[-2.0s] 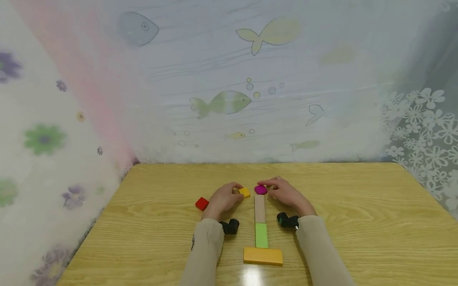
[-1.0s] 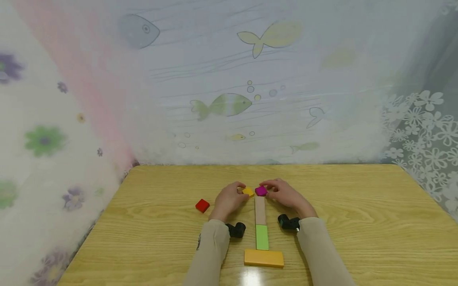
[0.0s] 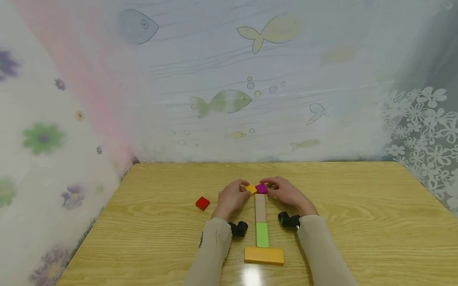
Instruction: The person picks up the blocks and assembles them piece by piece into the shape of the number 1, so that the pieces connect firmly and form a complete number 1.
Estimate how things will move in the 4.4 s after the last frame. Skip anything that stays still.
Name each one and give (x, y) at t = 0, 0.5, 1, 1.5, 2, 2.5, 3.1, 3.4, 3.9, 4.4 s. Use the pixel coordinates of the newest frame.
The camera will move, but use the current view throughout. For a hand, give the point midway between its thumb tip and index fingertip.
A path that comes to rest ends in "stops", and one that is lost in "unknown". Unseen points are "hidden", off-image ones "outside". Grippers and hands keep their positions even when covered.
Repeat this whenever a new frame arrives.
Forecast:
left hand: (248, 188) (249, 189) (250, 189) (250, 189) (249, 189) (247, 188) (241, 190) (238, 189) (224, 187) (213, 188)

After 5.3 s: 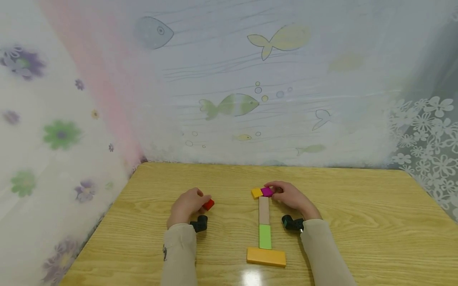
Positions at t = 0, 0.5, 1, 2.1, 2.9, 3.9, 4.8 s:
small red square block: (208, 204) (208, 198) (212, 196) (218, 196) (222, 196) (227, 196) (233, 197)
left hand: (205, 198) (208, 200) (210, 199) (218, 197) (221, 197) (227, 198) (232, 198)

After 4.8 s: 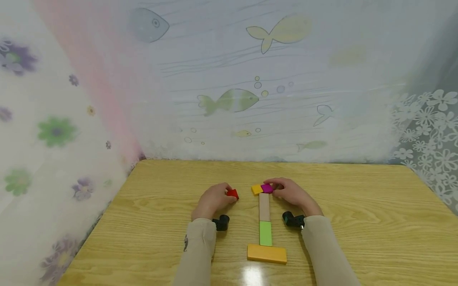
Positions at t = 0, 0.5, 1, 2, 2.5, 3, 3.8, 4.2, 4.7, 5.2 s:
small red square block: (233, 194) (236, 194) (238, 194) (243, 194) (246, 193) stops
left hand: (232, 195) (235, 196) (235, 196) (239, 193) (241, 193) stops

